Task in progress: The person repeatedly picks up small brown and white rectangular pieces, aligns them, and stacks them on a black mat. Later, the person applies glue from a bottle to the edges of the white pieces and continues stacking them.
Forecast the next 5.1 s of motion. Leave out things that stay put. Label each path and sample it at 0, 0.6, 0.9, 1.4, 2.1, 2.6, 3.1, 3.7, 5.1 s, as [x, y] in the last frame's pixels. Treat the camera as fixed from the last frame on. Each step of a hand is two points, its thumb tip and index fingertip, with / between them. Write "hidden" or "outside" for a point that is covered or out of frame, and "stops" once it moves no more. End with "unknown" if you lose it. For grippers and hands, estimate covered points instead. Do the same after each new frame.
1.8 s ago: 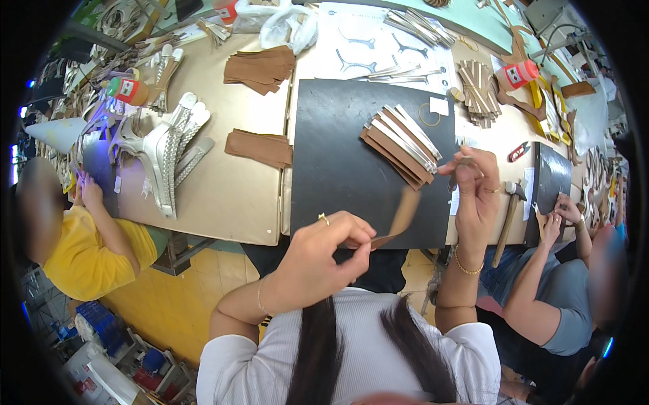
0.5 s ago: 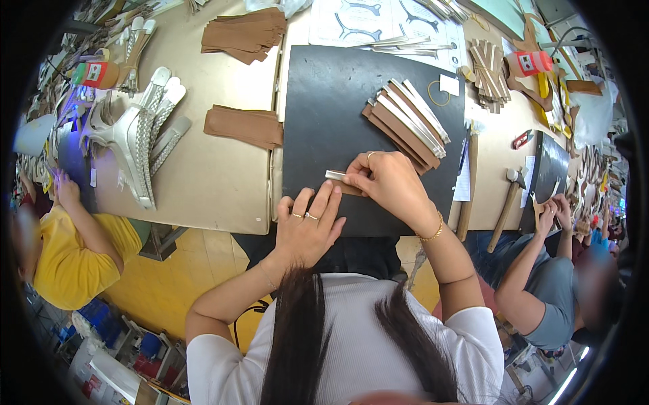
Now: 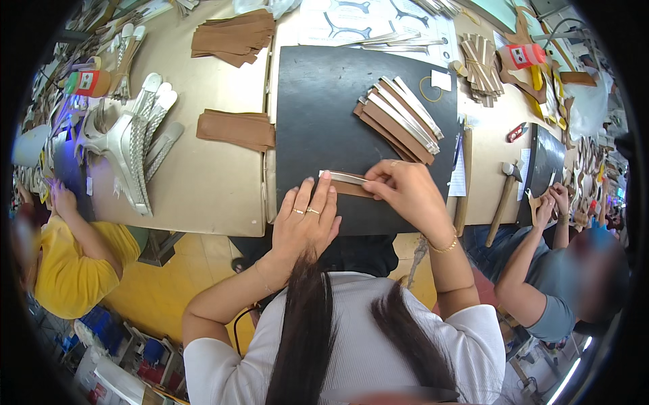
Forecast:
brown leather strip: [347, 188] [355, 190] [369, 191] [375, 189] [375, 183] [372, 184] [379, 167] [393, 151] [393, 151]
silver-white trim strip: [348, 177] [354, 180] [361, 178] [370, 175] [364, 171] [364, 172] [380, 154] [396, 143] [396, 143]
brown leather strip: hidden hidden hidden hidden hidden hidden hidden [240, 126] [262, 140]
left hand: [331, 219]/[332, 187] [345, 220]/[342, 176] [363, 226]/[362, 178] [374, 222]/[372, 173] [378, 212]/[371, 164] [376, 215]/[371, 167] [352, 206]/[336, 166] [218, 125]/[200, 118] [269, 161]/[260, 155]
right hand: [367, 184]/[372, 181] [389, 184]/[391, 185] [393, 181]/[396, 183] [402, 201]/[395, 177] [396, 191]/[396, 170] [393, 176]/[398, 171] [414, 169]/[423, 169] [376, 43]/[372, 39] [365, 81]/[356, 78]

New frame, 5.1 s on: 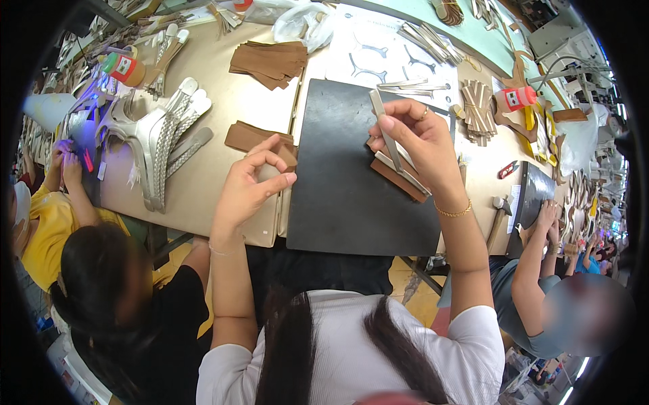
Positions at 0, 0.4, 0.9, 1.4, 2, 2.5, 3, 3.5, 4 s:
brown leather strip: [286, 157] [366, 224] [339, 211] [338, 211] [338, 211] [346, 212] [347, 214] [341, 212] [342, 212]
silver-white trim strip: [386, 133] [416, 163] [344, 202] [335, 200] [333, 201] [347, 209] [342, 207] stops
left hand: [290, 177]/[282, 171] [343, 236]/[335, 220] [332, 233]/[327, 207] [333, 237]/[328, 209] [332, 237]/[328, 209] [336, 235]/[332, 197] [341, 246]/[340, 201] [348, 255]/[359, 210] [349, 253]/[359, 207]
right hand: [382, 116]/[374, 113] [412, 159]/[403, 143] [351, 204]/[354, 202] [341, 201]/[345, 199] [341, 199]/[346, 199] [376, 217]/[379, 215] [375, 216]/[378, 214] [375, 215]/[379, 213] [378, 236]/[377, 214]

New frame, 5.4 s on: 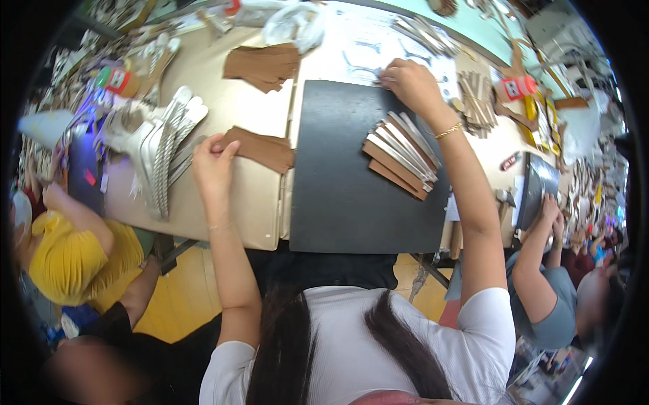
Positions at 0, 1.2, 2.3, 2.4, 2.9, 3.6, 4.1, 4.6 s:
brown leather strip: [258, 148] [327, 179] [339, 212] [339, 212] [339, 209] [339, 209] [348, 215] [339, 212]
silver-white trim strip: hidden [426, 151] [331, 197] [332, 197] [332, 194] [333, 197] [347, 205] [342, 203]
left hand: [235, 144]/[222, 139] [321, 207]/[315, 195] [337, 237]/[330, 206] [337, 235]/[331, 204] [337, 234]/[331, 203] [335, 233]/[330, 202] [340, 232]/[333, 194] [345, 248]/[351, 206]
right hand: [386, 81]/[385, 77] [431, 142]/[424, 127] [338, 199]/[344, 199] [338, 195]/[345, 196] [339, 196]/[343, 197] [347, 200]/[350, 198] [379, 220]/[381, 216] [379, 217]/[381, 215]

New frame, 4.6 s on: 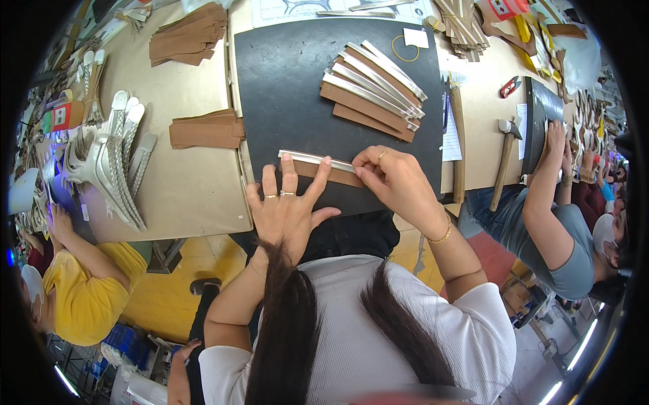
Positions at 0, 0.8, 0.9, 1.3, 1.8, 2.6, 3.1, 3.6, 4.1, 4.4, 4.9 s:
brown leather strip: [314, 171] [315, 171] [325, 172] [319, 168] [370, 123] stops
silver-white trim strip: [317, 160] [319, 159] [321, 159] [319, 153] [374, 103] [374, 103] hidden hidden hidden hidden hidden
brown leather strip: hidden hidden hidden [213, 125] [209, 130] [203, 135] [223, 154] [327, 167] [320, 170] stops
silver-white trim strip: hidden hidden hidden hidden [384, 1] outside [444, 29] [347, 156] [306, 156] stops
small stack of brown leather strips: [207, 131] [207, 131] [207, 131] [207, 131] [207, 131] [221, 143] [207, 151] stops
left hand: [331, 210]/[326, 163] [333, 211]/[329, 162] [324, 203]/[307, 157] [186, 133]/[173, 132] [183, 130]/[172, 129] [197, 149]/[191, 152] [201, 151]/[198, 152] [300, 177]/[290, 159] [314, 194]/[304, 164] stops
right hand: [361, 170]/[364, 167] [368, 191]/[359, 167] [369, 191]/[361, 165] [349, 171]/[358, 159] [414, 75]/[423, 64] outside [442, 42]/[444, 26] [357, 159]/[358, 154] [318, 157]/[325, 158] stops

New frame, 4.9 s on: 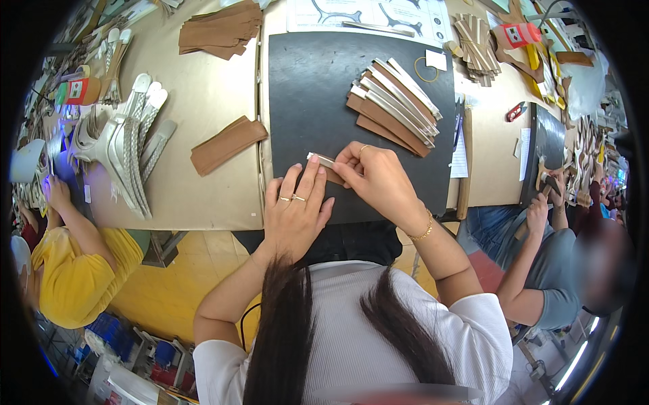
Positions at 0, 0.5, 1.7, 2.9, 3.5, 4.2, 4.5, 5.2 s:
brown leather strip: [334, 176] [345, 181] [342, 180] [375, 125] stops
silver-white trim strip: [327, 161] [345, 169] [344, 169] [382, 118] stops
brown leather strip: hidden hidden hidden [226, 144] [233, 141] [237, 164] [236, 190] [345, 188]
silver-white trim strip: [378, 28] [378, 28] [378, 28] [370, 28] [363, 87] [350, 186] [294, 199] [379, 173]
small stack of brown leather strips: [229, 145] [229, 145] [229, 145] [229, 145] [229, 145] [240, 169] [236, 174] [236, 174]
left hand: [325, 201]/[321, 169] [332, 203]/[331, 164] [291, 175]/[279, 148] [203, 158]/[192, 153] [208, 156]/[198, 156] [219, 194]/[210, 193] [227, 208]/[218, 202] [307, 186]/[298, 183]
right hand: [338, 164]/[344, 164] [378, 182]/[379, 181] [378, 194]/[383, 173] [372, 34]/[374, 29] [393, 43]/[388, 33] [359, 187]/[356, 180] [307, 201]/[304, 193] [386, 177]/[381, 167]

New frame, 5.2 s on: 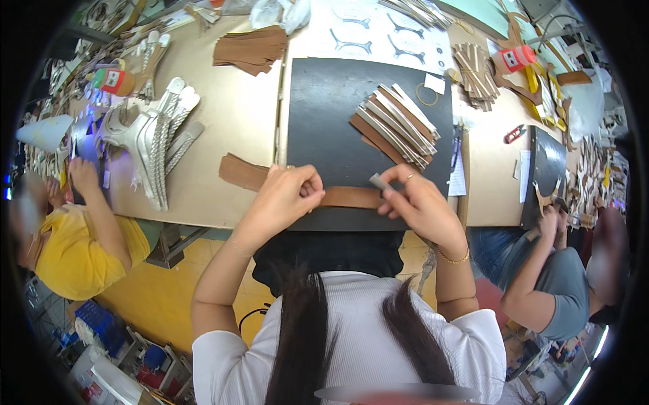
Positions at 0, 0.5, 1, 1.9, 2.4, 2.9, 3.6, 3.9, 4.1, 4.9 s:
brown leather strip: [350, 197] [347, 195] [345, 198] [349, 198] [351, 201] [342, 199] [340, 194] [375, 147] [373, 151] hidden
silver-white trim strip: [380, 183] [348, 185] [331, 180] [347, 188] [350, 188] [346, 187] [347, 186] [382, 140] hidden hidden
pile of brown strips with silver trim: [396, 126] [396, 126] [396, 126] [396, 126] [396, 126] [396, 126] [396, 126] [395, 126] [389, 126] [374, 128]
left hand: [316, 195]/[308, 191] [342, 225]/[339, 195] [342, 228]/[341, 196] [340, 229]/[339, 197] [338, 228]/[338, 199] [352, 231]/[356, 190] [320, 198]/[320, 172] [343, 194]/[347, 175] [349, 163]/[359, 156] [337, 162]/[346, 153]
right hand: [387, 189]/[382, 180] [354, 189]/[360, 186] [341, 182]/[347, 184] [374, 198]/[377, 197] [380, 199]/[383, 198] [379, 199]/[383, 196] [369, 203]/[379, 195] [396, 173]/[419, 155] [388, 153]/[425, 114] [373, 156]/[401, 125]

